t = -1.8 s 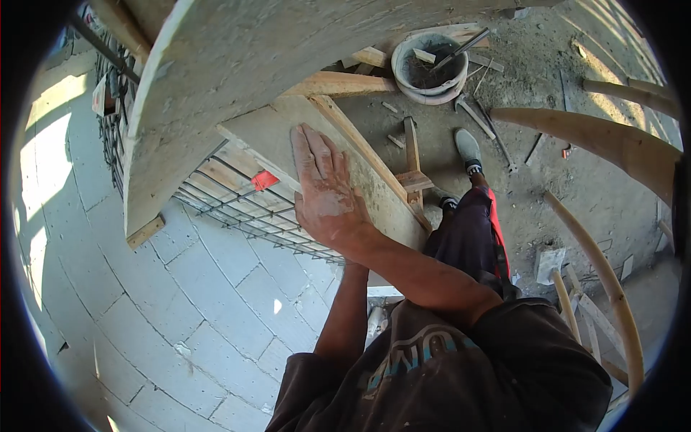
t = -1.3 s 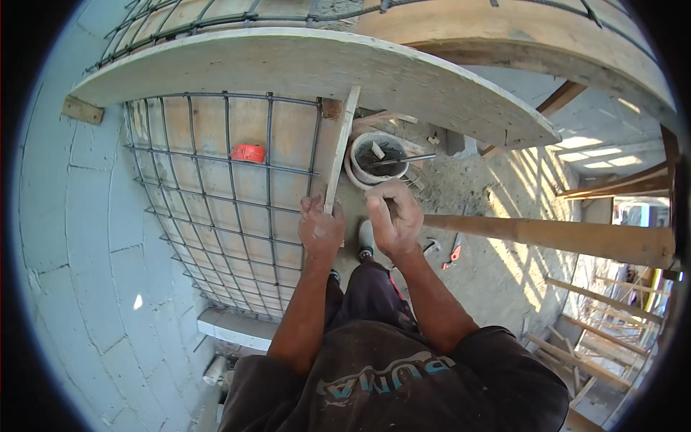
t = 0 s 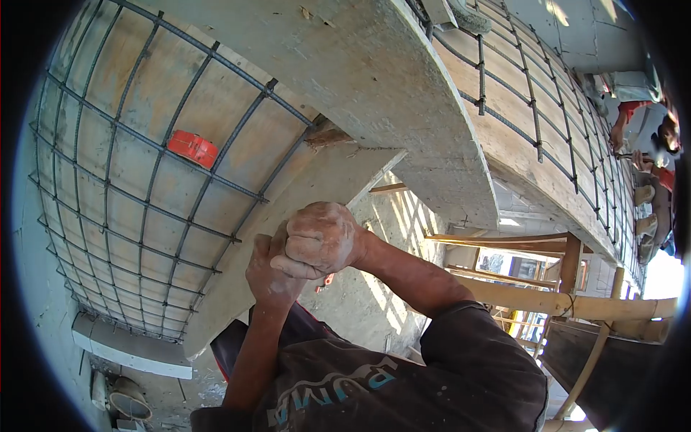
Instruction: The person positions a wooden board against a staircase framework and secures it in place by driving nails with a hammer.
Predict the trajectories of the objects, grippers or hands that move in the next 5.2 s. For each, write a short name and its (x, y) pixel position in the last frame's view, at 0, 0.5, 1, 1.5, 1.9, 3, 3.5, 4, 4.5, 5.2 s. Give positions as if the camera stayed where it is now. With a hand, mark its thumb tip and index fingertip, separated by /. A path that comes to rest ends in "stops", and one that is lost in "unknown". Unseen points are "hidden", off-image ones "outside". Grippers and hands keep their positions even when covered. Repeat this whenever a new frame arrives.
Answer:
plywood board: (275, 221) (280, 224) (288, 219) (281, 220) (261, 231) (229, 281) (260, 252) (301, 192) (284, 273) (260, 268)
left hand: (304, 252)/(283, 241) (266, 282)/(249, 261) (266, 281)/(246, 259) (264, 281)/(246, 260) (262, 281)/(247, 259) (253, 287)/(236, 264) (270, 285)/(254, 263) (284, 254)/(273, 242) (289, 248)/(269, 242) (278, 239)/(236, 234)
right hand: (279, 264)/(306, 251) (270, 250)/(296, 245) (264, 232)/(283, 231) (261, 228)/(277, 227) (264, 231)/(274, 224) (312, 198)/(324, 183) (264, 229)/(290, 236) (295, 290)/(304, 279) (462, 378)/(465, 385) (467, 362)/(472, 365)

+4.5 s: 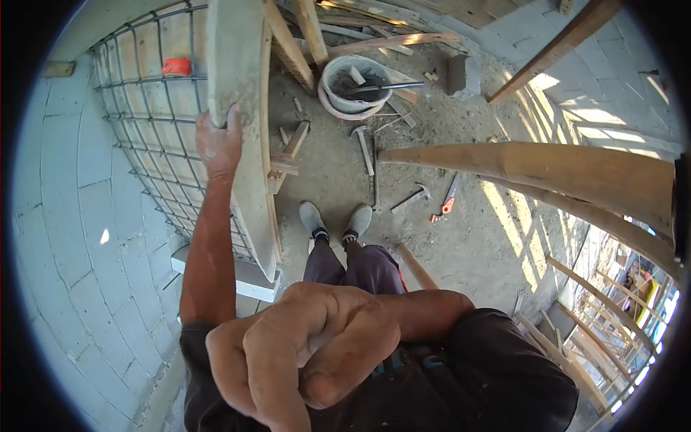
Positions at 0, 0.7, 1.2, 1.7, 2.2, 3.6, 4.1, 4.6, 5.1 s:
plywood board: (248, 140) (250, 147) (252, 147) (248, 144) (252, 145) (245, 170) (254, 189) (244, 135) (247, 130)
hand saw with orange handle: (449, 200) (449, 200) (449, 200) (449, 200) (449, 200) (418, 216) (410, 262) (390, 254) (456, 230)
left hand: (235, 109)/(223, 109) (237, 106)/(207, 113) (240, 109)/(219, 104) (236, 109)/(217, 106) (236, 107)/(214, 103) (232, 104)/(214, 97) (228, 109)/(220, 97) (235, 109)/(220, 107) (235, 108)/(221, 105)
right hand: (330, 410)/outside (505, 372)/(493, 392) (349, 431)/(303, 425) (343, 256)/(342, 246) (404, 234)/(403, 234) (408, 232)/(402, 231) (388, 279)/(376, 271) (393, 280)/(396, 282) (438, 245)/(444, 249)

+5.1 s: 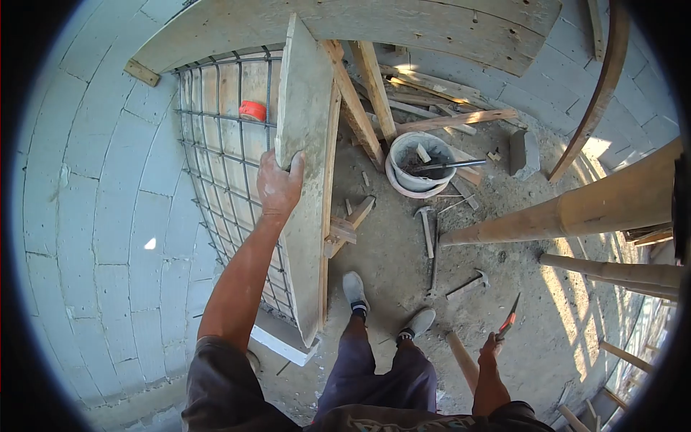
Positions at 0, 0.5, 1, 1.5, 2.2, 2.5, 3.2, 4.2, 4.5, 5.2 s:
plywood board: (309, 178) (296, 151) (287, 126) (294, 146) (292, 153) (287, 156) (306, 181) (305, 178) (284, 151) (312, 155)
hand saw with orange handle: (511, 316) (507, 277) stops
left hand: (300, 155)/(288, 150) (298, 158)/(292, 148) (299, 149)/(291, 136) (297, 156)/(292, 142) (302, 160)/(297, 150) (295, 180)/(284, 160) (302, 274)/(297, 270) (304, 273)/(296, 270) (293, 196)/(285, 171) (303, 121)/(288, 120)
right hand: (490, 332)/(495, 336) (372, 185)/(392, 174) (288, 90)/(311, 80) (296, 99)/(326, 81) (295, 103)/(329, 77) (296, 103)/(329, 78) (292, 104)/(326, 96) (280, 111)/(329, 85) (278, 104)/(331, 72) (376, 251)/(384, 249)

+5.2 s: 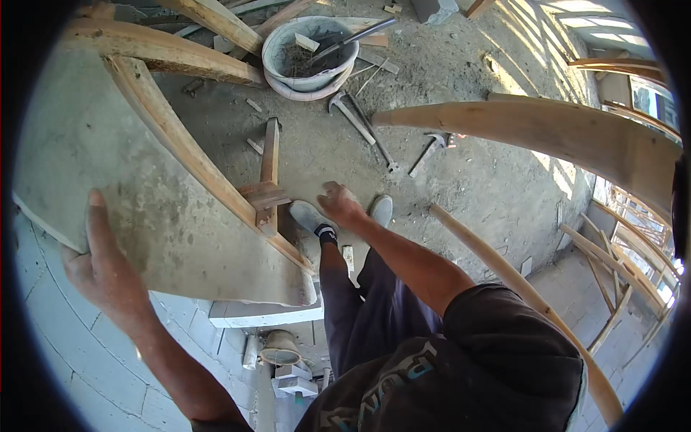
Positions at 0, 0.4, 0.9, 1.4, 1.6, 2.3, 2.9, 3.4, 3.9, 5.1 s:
plywood board: (151, 211) (143, 200) (137, 197) (130, 199) (123, 191) (75, 231) (29, 191) (50, 218) (105, 233) (113, 197)
claw hammer with pale wooden handle: (352, 116) (352, 116) (352, 116) (341, 119) (345, 148) (376, 275) (50, 287) hidden (193, 202) (257, 156)
left hand: (92, 193)/(86, 197) (71, 227)/(59, 225) (90, 202)/(66, 210) (91, 197)/(77, 194) (91, 201)/(82, 195) (84, 222)/(39, 212) (84, 237)/(39, 235) (68, 226)/(37, 217) (81, 200)/(77, 178) (87, 185)/(90, 181)
right hand: (319, 198)/(325, 186) (364, 143)/(366, 131) (361, 147)/(360, 138) (348, 151)/(347, 147) (349, 170)/(350, 165) (362, 275)/(379, 264) (65, 324)/(49, 293) (48, 316)/(34, 280) (152, 242)/(188, 200) (258, 179)/(268, 182)

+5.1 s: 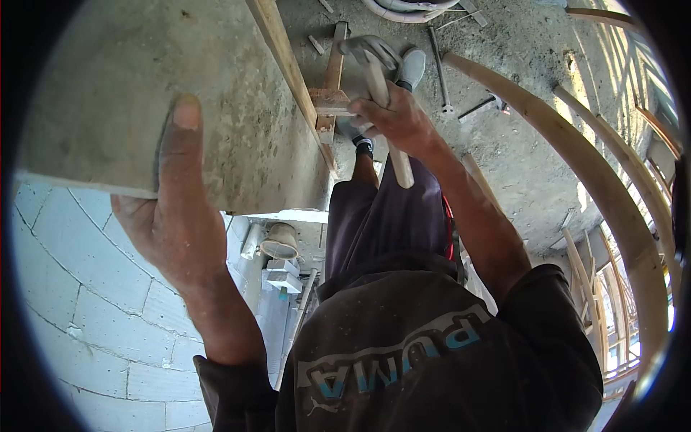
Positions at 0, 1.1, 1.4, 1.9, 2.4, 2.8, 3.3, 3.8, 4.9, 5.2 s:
plywood board: (227, 119) (148, 88) (171, 104) (219, 116) (219, 126) (194, 125) (186, 206) (224, 395) outside (338, 430)
claw hammer with pale wooden handle: (378, 86) (319, 68) (369, 83) (445, 124) (433, 129) (454, 146) (467, 168) (474, 121) (474, 186) (469, 181)
left hand: (183, 103)/(179, 94) (167, 132)/(171, 115) (150, 126)/(153, 109) (162, 118)/(162, 106) (134, 87)/(134, 82) (97, 106)/(116, 83) (111, 253)/(94, 190) (232, 423)/(201, 398) outside outside
right hand: (359, 101)/(363, 104) (291, 90)/(312, 85) (339, 103)/(349, 101) (425, 126)/(426, 130) (414, 138)/(419, 136) (439, 156)/(439, 156) (454, 173)/(457, 180) (465, 135)/(471, 136) (450, 187)/(459, 180) (443, 183)/(453, 174)

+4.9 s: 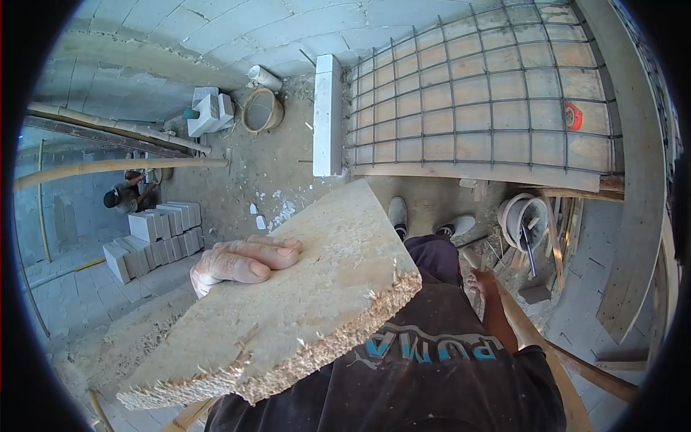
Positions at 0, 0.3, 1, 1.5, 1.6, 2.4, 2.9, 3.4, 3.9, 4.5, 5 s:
plywood board: (308, 286) (311, 291) (341, 300) (587, 178) (600, 210) (566, 194) (573, 190) (581, 188) (620, 194) (622, 189) (598, 195)
claw hammer with pale wooden handle: (475, 283) (479, 279) (482, 275) (481, 295) (479, 296) (483, 316) (472, 293) (478, 283) (499, 283) (492, 286) (486, 273)
left hand: (250, 326)/(258, 274) (259, 338)/(265, 290) (315, 318)/(316, 276) (562, 203)/(563, 154) (583, 222)/(591, 181) (576, 193)/(580, 167) (579, 189)/(581, 170) (586, 192)/(586, 178) (622, 198)/(623, 186) (621, 192)/(622, 188) (623, 196)/(621, 193)
right hand: (471, 269)/(469, 274) (475, 264)/(474, 269) (479, 259)/(479, 263) (477, 285)/(476, 290) (473, 290)/(472, 295) (476, 311)/(472, 316) (469, 283)/(464, 287) (474, 276)/(466, 283) (492, 277)/(486, 282) (486, 278)/(481, 285) (480, 267)/(480, 274)

